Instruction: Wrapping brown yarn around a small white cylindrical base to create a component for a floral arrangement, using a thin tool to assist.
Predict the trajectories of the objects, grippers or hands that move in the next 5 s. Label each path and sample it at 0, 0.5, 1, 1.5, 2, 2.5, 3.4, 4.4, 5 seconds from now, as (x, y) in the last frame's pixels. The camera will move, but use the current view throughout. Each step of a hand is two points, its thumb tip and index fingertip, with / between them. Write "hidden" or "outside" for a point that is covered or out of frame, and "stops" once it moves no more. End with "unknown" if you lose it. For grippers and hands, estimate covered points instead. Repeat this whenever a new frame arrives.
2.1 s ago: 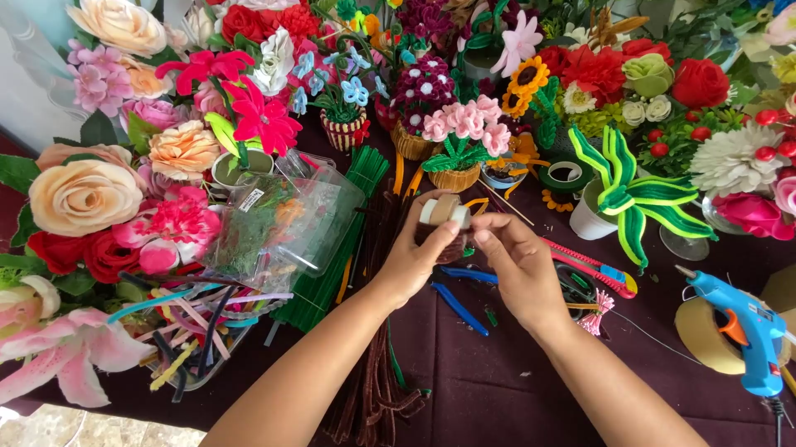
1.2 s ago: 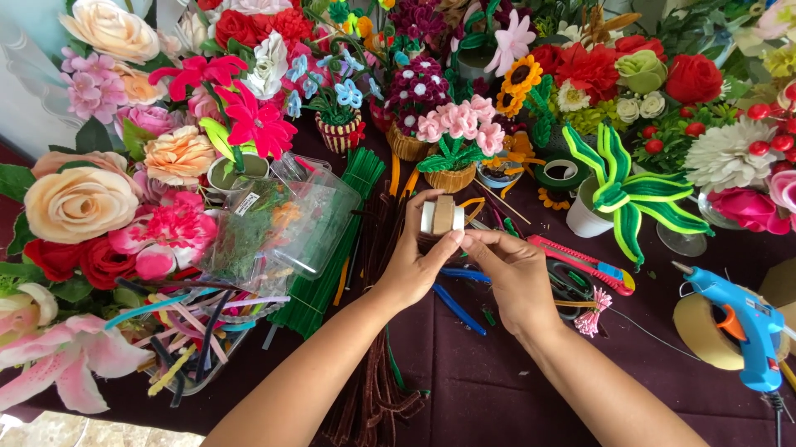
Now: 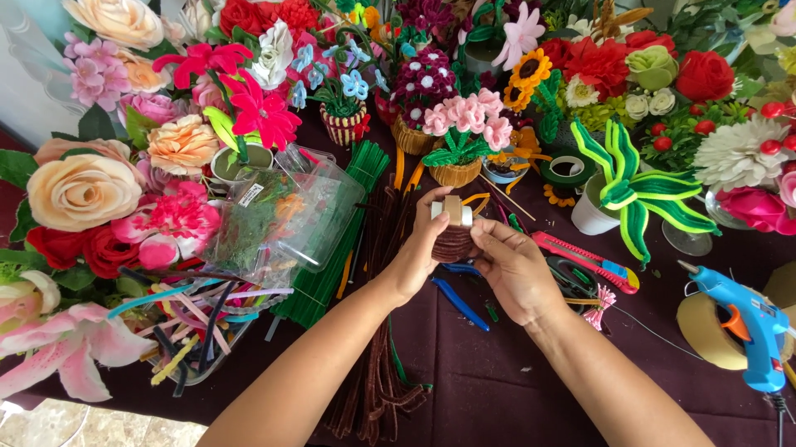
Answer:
left hand: (446, 214)/(450, 192) (445, 209)/(449, 186) (458, 241)/(448, 178) (458, 243)/(448, 177) (457, 244)/(448, 176) (445, 231)/(447, 178) (451, 240)/(450, 180) (439, 225)/(451, 179) (429, 204)/(444, 174)

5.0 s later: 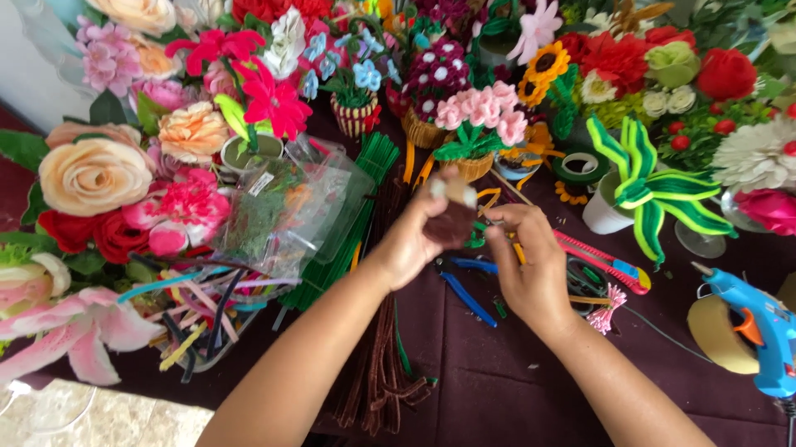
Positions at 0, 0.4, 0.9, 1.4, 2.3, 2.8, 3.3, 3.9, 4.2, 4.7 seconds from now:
white cylindrical base with brown wrapping: (451, 214) (418, 194) (428, 200) (421, 201) (446, 201) (445, 207) (449, 206) (455, 215) stops
brown pipe cleaner: hidden hidden hidden (534, 222) (527, 207) (580, 258) (586, 281) (587, 291) (589, 288) (594, 280)
left hand: (440, 198)/(455, 168) (405, 178)/(420, 153) (421, 188)/(434, 163) (411, 189)/(428, 166) (481, 235)/(444, 170) (464, 228)/(449, 170) (476, 236)/(478, 200) (480, 232)/(477, 223) (476, 229)/(469, 227) (474, 227)/(471, 224)
right hand: (489, 225)/(489, 224) (390, 318)/(381, 318) (376, 325)/(375, 330) (506, 259)/(492, 277) (531, 198)/(523, 199) (494, 227)/(489, 226) (503, 222)/(500, 227) (495, 220)/(492, 224) stops

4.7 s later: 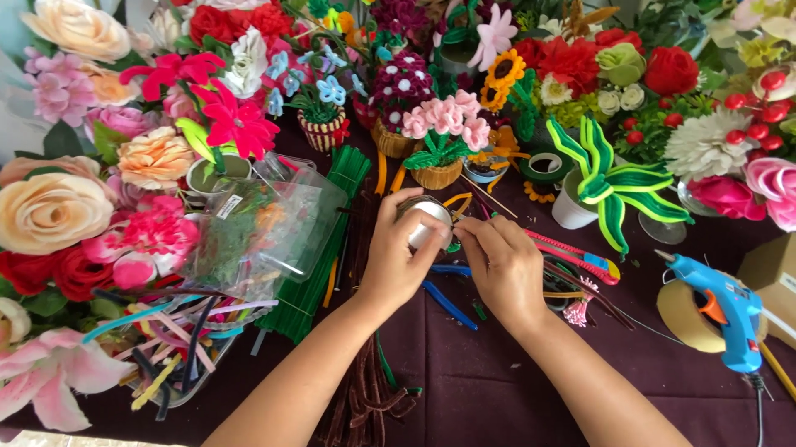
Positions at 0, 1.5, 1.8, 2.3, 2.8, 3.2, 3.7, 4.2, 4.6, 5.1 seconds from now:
brown pipe cleaner: (562, 274) (562, 283) (559, 282) (549, 279) (545, 277) (542, 276) (540, 281) (538, 279) (535, 285) (536, 288)
left hand: (445, 233)/(441, 231) (439, 238)/(424, 185) (440, 240)/(435, 190) (433, 239)/(438, 193) (434, 239)/(434, 193) (429, 241)/(434, 194) (430, 246)/(432, 193) (429, 245)/(427, 191) (437, 241)/(402, 184) (403, 201)/(408, 186)
right hand: (461, 227)/(464, 231) (455, 235)/(455, 233) (450, 236)/(453, 235) (450, 246)/(453, 248) (448, 245)/(450, 247) (447, 244)/(446, 242) (456, 241)/(443, 237) (450, 240)/(441, 236) (439, 232)/(430, 225) (442, 234)/(432, 227)

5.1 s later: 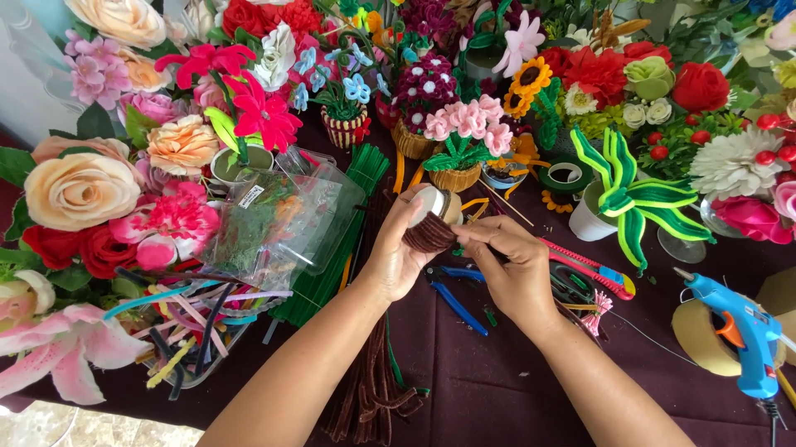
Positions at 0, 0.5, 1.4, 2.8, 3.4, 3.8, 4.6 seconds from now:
white cylindrical base with brown wrapping: (433, 219) (432, 219) (440, 222) (424, 222) (414, 213) (422, 217) (423, 218)
brown pipe cleaner: (553, 298) (553, 297) (558, 271) (510, 215) (479, 169) (514, 190) (520, 200)
blue-handled wire cutters: (454, 288) (454, 288) (454, 288) (444, 284) (482, 241) (462, 249) (461, 249)
left hand: (424, 201)/(428, 187) (425, 211)/(425, 193) (434, 205)/(440, 186) (428, 209)/(428, 188) (412, 201)/(407, 182) (428, 214)/(419, 188) (434, 218)/(424, 187)
right hand: (461, 237)/(451, 230) (458, 237)/(451, 231) (461, 241)/(457, 233) (451, 315)/(461, 265) (478, 256)/(469, 247) (469, 254)/(450, 253) (467, 248)/(447, 261)

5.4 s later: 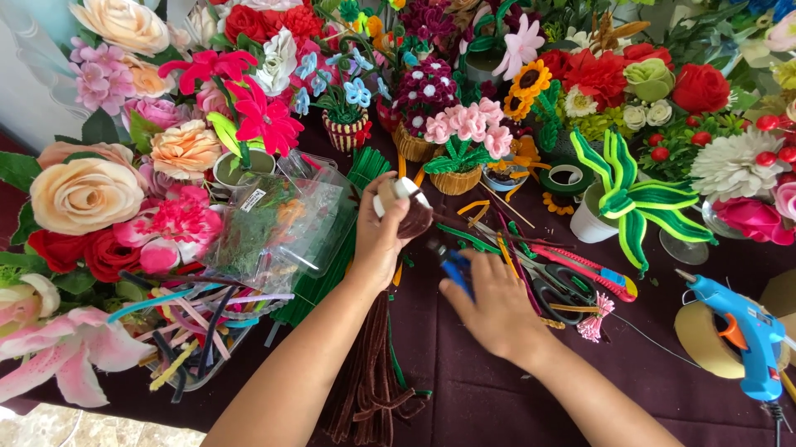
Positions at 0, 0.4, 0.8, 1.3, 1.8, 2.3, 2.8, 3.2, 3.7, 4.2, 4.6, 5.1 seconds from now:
white cylindrical base with brown wrapping: (403, 207) (426, 216) (447, 230) (450, 231) (450, 230) (451, 231) (439, 217) (422, 212) (422, 211) (435, 220) (441, 227) (444, 228)
brown pipe cleaner: (512, 238) (512, 238) (512, 238) (512, 238) (512, 238) (512, 238) (530, 239) (538, 240) (494, 223) (534, 264) (537, 264) (543, 278)
blue-handled wire cutters: (453, 264) (452, 294) stops
left hand: (410, 202)/(397, 178) (443, 235)/(422, 187) (463, 255)/(453, 200) (467, 254)/(455, 205) (471, 253)/(455, 204) (470, 253)/(456, 203) (455, 238)/(440, 194) (391, 193)/(411, 176) (414, 200)/(412, 172) (460, 246)/(436, 181) (454, 251)/(454, 197) (452, 255)/(458, 205)
right hand: (444, 284)/(459, 259) (476, 247)/(467, 237) (473, 242)/(463, 244) (474, 243)/(469, 243) (473, 243)/(472, 239) (466, 249)/(469, 243) (492, 230)/(487, 216) (458, 248)/(455, 238) (505, 225)/(496, 202) (486, 242)/(475, 240) (477, 254)/(473, 258) (470, 252)/(468, 257)

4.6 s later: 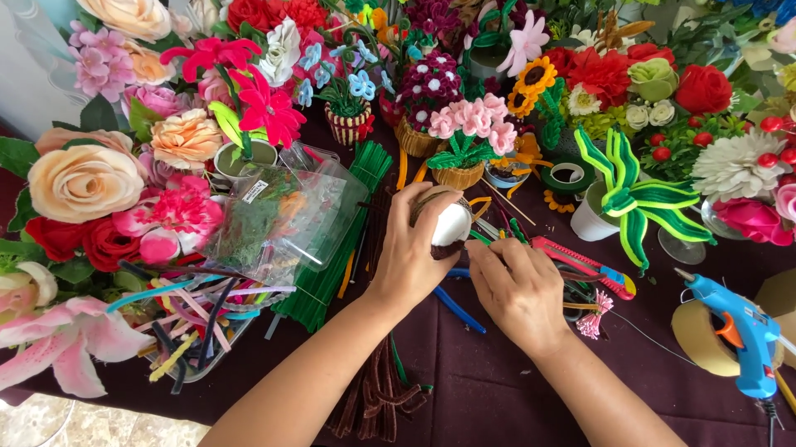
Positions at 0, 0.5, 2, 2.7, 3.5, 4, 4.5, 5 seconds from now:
brown pipe cleaner: (553, 260) (559, 273) (546, 267) (508, 252) (517, 259) (518, 260) (519, 262) (521, 255)
left hand: (457, 247)/(460, 193) (455, 251)/(463, 201) (453, 253)/(458, 201) (459, 248)/(436, 191) (449, 207)/(454, 193) (447, 209)/(455, 196) (449, 212)/(455, 199) (458, 223)/(457, 201)
right hand: (481, 250)/(477, 254) (474, 248)/(471, 253) (469, 249)/(460, 249) (476, 244)/(469, 234) stops

